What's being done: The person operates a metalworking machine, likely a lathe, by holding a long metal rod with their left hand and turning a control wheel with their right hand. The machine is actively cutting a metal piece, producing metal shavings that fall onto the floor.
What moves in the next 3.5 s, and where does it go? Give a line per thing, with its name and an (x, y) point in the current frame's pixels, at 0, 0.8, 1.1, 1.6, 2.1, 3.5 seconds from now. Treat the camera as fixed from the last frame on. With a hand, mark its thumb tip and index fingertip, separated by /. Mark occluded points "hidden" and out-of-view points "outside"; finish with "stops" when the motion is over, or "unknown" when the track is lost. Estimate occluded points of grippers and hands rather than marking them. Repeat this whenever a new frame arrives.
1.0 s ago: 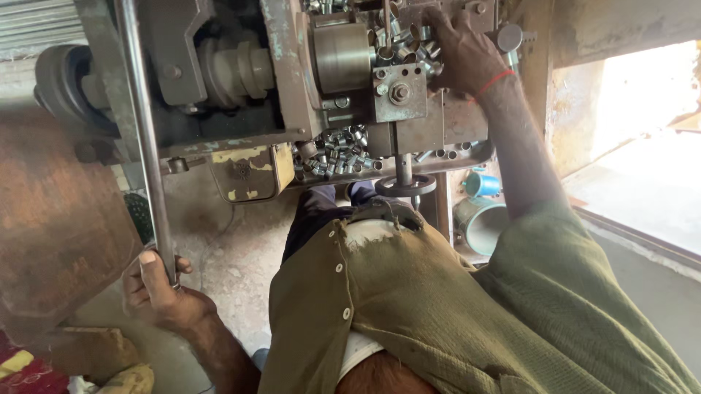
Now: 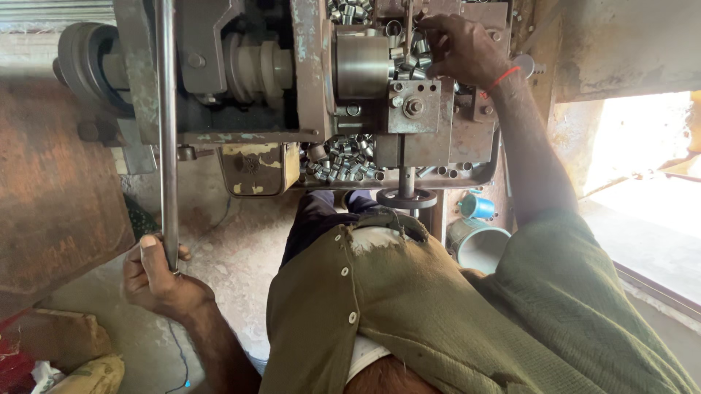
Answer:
long steel lever rod: (168, 137) (180, 160) (182, 164) (181, 155) (173, 147) (174, 148)
left hand: (145, 241)/(166, 241) (154, 239)/(177, 237) (157, 242)/(179, 239) (155, 242)/(181, 243) (152, 246)/(178, 244) (149, 244)/(176, 247)
right hand: (426, 72)/(423, 23) (438, 38)/(438, 38) (453, 30)/(456, 25) (457, 27)/(444, 20) (422, 35)/(417, 38) (425, 33)/(422, 33)

